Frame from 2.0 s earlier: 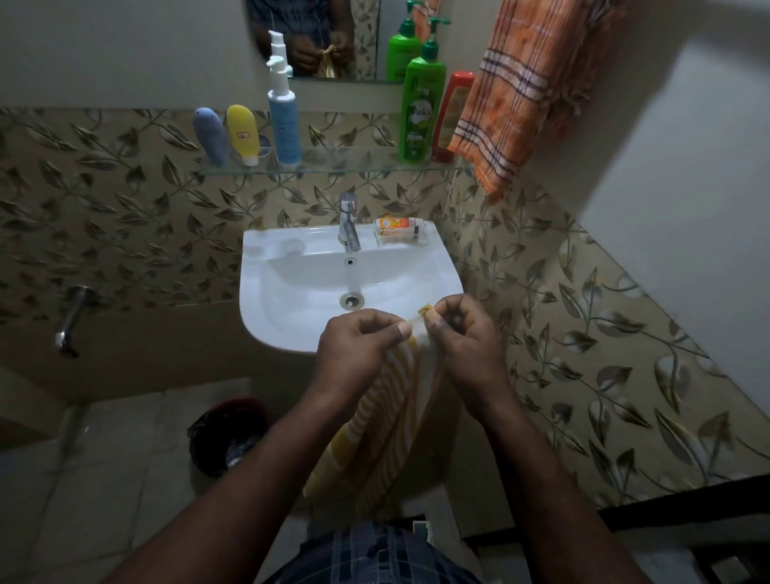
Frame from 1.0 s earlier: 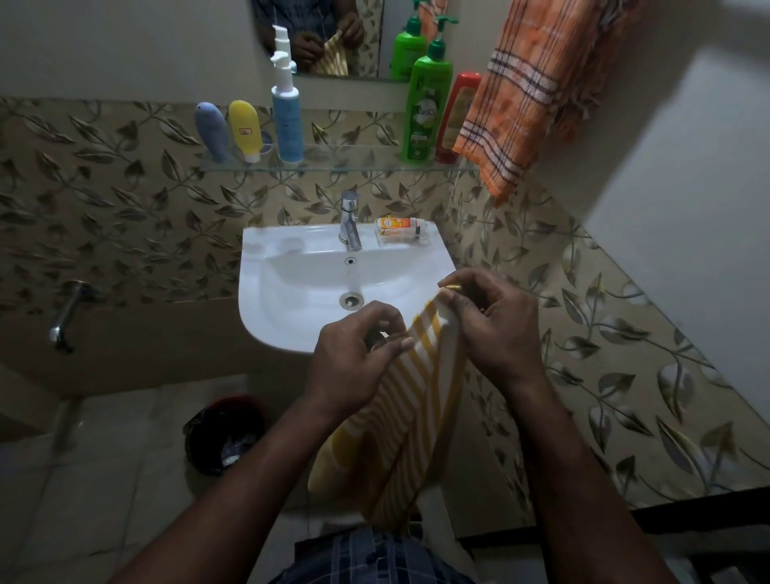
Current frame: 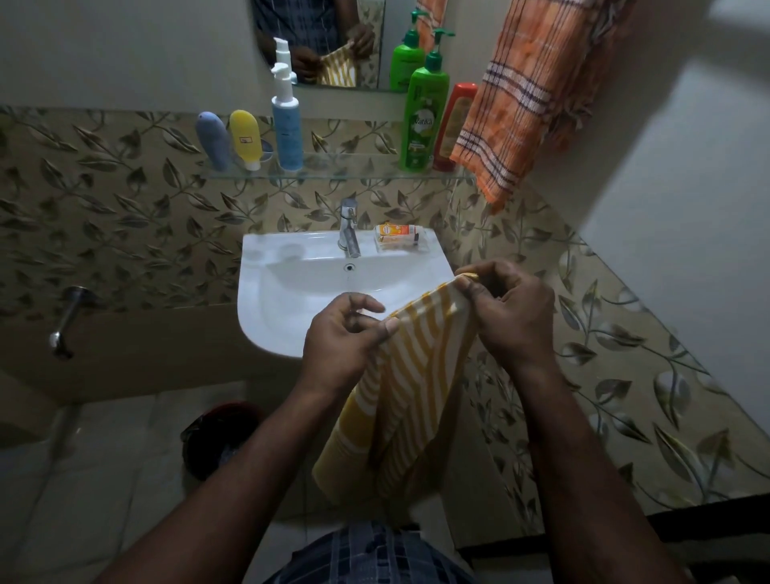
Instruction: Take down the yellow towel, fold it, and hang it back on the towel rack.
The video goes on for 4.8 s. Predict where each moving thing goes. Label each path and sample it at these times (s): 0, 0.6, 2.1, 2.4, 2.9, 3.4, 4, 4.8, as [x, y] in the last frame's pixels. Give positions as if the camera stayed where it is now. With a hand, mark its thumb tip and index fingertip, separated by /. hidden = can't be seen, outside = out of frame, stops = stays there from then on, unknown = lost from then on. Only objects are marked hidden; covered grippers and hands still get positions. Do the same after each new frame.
yellow and white striped towel: [401, 385] [372, 421] [366, 445] [364, 441] [412, 391] [432, 390] [409, 395] [399, 418]
left hand: [395, 322]/[383, 317] [387, 320]/[389, 317] [395, 330]/[400, 330] [400, 331]/[401, 325] [402, 344]/[392, 341] [418, 357]/[405, 363] [393, 323]/[366, 332] [409, 335]/[413, 337]
right hand: [463, 278]/[464, 269] [397, 327]/[406, 326] [415, 354]/[413, 345] [412, 343]/[411, 333] [473, 299]/[472, 290] [489, 289]/[489, 281] [491, 295]/[493, 287] [431, 369]/[433, 365]

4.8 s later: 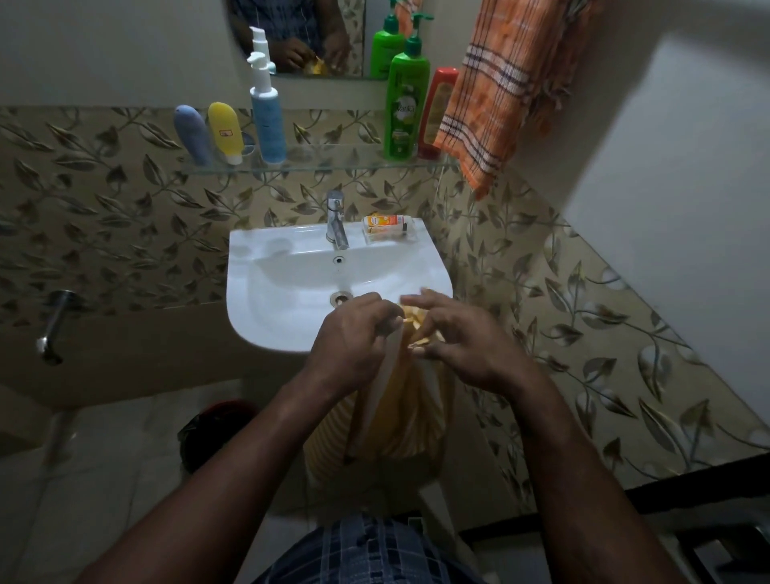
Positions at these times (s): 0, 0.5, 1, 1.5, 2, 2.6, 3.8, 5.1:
yellow and white striped towel: [387, 403] [390, 416] [406, 384] [408, 374] [401, 376] [399, 380] [415, 372] [417, 381]
left hand: [394, 321]/[399, 324] [392, 339]/[380, 328] [385, 338]/[386, 324] [385, 336]/[381, 333] [371, 310]/[354, 326] [362, 307]/[359, 310] [368, 324]/[357, 323] [354, 310]/[352, 313]
right hand: [418, 354]/[420, 350] [436, 312]/[437, 308] [464, 293]/[469, 290] [468, 287]/[471, 284] [472, 293]/[476, 289] [472, 317]/[475, 319] [462, 309]/[461, 305] [470, 304]/[470, 299]

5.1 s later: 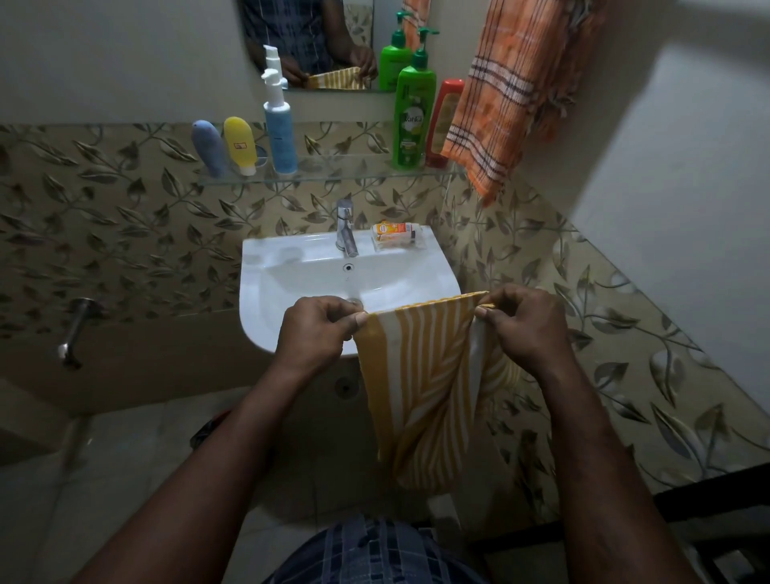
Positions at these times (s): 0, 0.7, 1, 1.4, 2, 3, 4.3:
yellow and white striped towel: [427, 385] [381, 420] [375, 440] [397, 446] [379, 426] [388, 433] [440, 367]
left hand: [365, 315]/[363, 318] [389, 353]/[409, 347] [391, 363]/[396, 357] [395, 359]/[391, 355] [407, 344]/[400, 339] [402, 324]/[390, 321] [341, 375]/[334, 372]
right hand: [480, 309]/[480, 304] [429, 344]/[432, 339] [417, 354]/[418, 344] [405, 351]/[410, 348] [412, 339]/[412, 334] [402, 340]/[407, 324] [528, 284]/[526, 272]

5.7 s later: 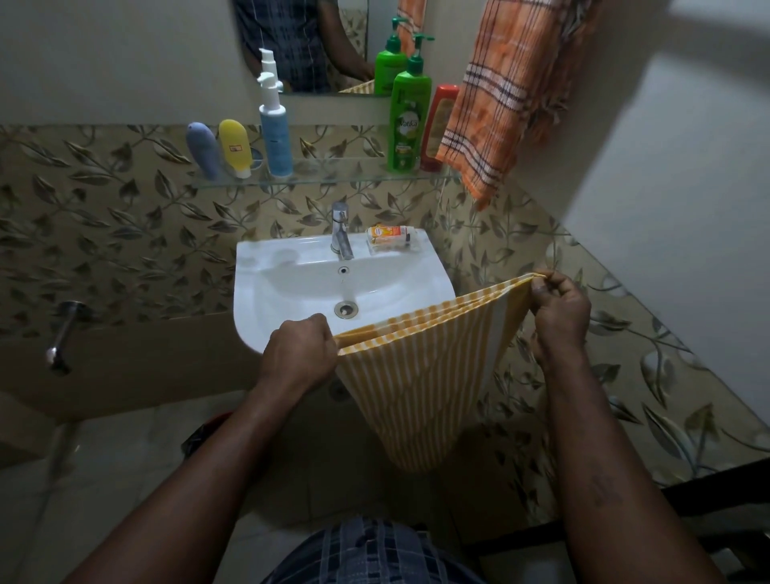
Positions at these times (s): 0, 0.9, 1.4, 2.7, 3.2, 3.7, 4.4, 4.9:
yellow and white striped towel: [427, 373] [421, 383] [402, 383] [393, 360] [381, 352] [372, 350] [385, 355] [397, 378]
left hand: [322, 337]/[323, 344] [339, 346]/[326, 356] [338, 320]/[325, 337] [311, 299]/[307, 309] [303, 248]/[304, 257] [288, 260]/[287, 266] [290, 265]/[287, 269] [328, 317]/[363, 325]
right hand: [534, 285]/[535, 273] [538, 297]/[536, 287] [534, 297]/[532, 288] [525, 286]/[521, 278] [521, 253]/[518, 248] [506, 279]/[502, 273] [507, 279]/[504, 273] [528, 293]/[528, 290]

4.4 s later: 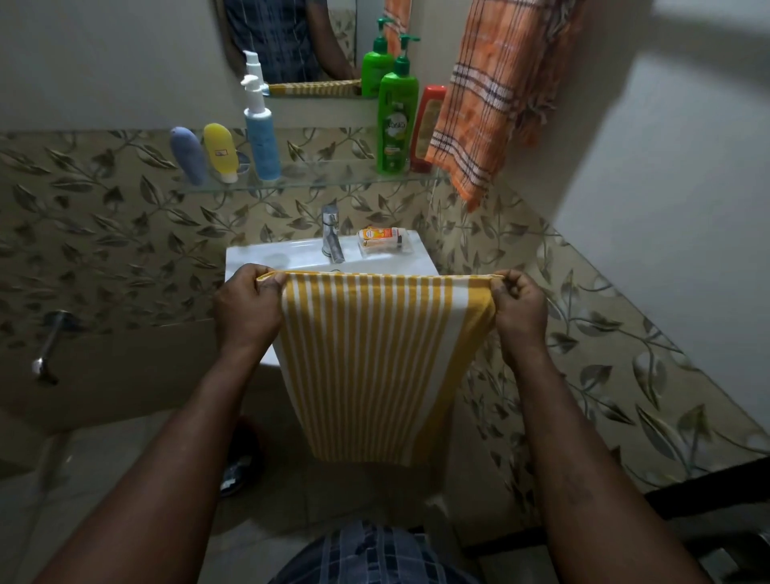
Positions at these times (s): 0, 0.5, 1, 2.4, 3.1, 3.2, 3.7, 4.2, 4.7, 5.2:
yellow and white striped towel: [375, 361] [388, 384] [418, 404] [391, 418] [386, 425] [393, 419] [408, 389] [403, 390] [431, 389] [417, 377]
left hand: [277, 272]/[274, 276] [317, 325]/[352, 332] [390, 360]/[409, 346] [400, 332]/[395, 324] [405, 347]/[401, 331] [397, 365]/[387, 362] [382, 346]/[379, 345] [373, 319]/[350, 339] [368, 330]/[372, 324] [383, 330]/[372, 332]
right hand: [498, 281]/[495, 275] [519, 295]/[519, 291] [463, 309]/[466, 307] [420, 332]/[416, 325] [424, 326]/[425, 313] [438, 313]/[440, 301] [452, 307]/[454, 297] [447, 305]/[450, 294] [456, 298]/[459, 287] [456, 297]/[459, 285]

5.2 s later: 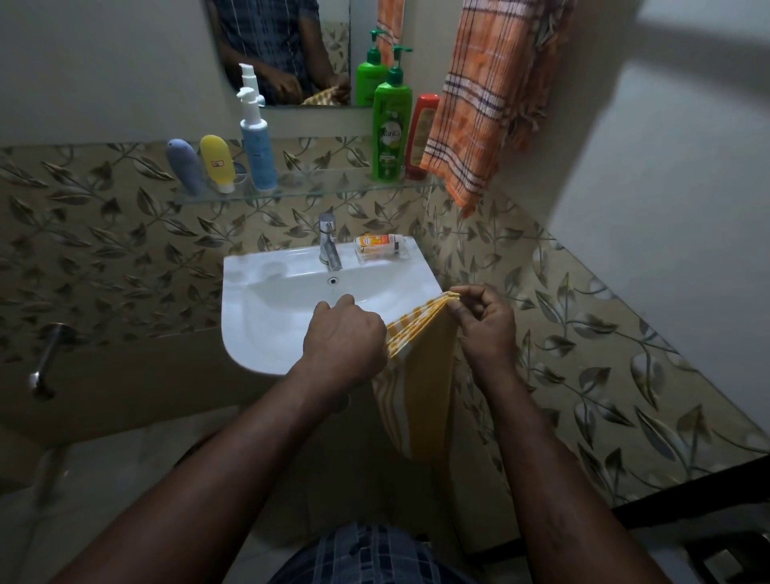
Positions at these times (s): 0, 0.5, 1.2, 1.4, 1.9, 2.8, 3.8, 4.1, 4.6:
yellow and white striped towel: [416, 383] [410, 387] [412, 376] [422, 365] [414, 383] [398, 334] [438, 279] [453, 239] [576, 47]
left hand: [381, 337]/[371, 339] [386, 324]/[364, 331] [381, 318]/[380, 322] [386, 340]/[373, 332] [391, 324]/[377, 322] [355, 262]/[370, 259] [418, 200]/[435, 168] [459, 123]/[477, 73] outside
right hand: [454, 302]/[456, 290] [461, 294]/[464, 284] [463, 283]/[468, 271] [462, 280]/[466, 269] [471, 284]/[474, 272] [491, 228]/[496, 215] [573, 90]/[554, 118] [562, 140]/[551, 143] outside

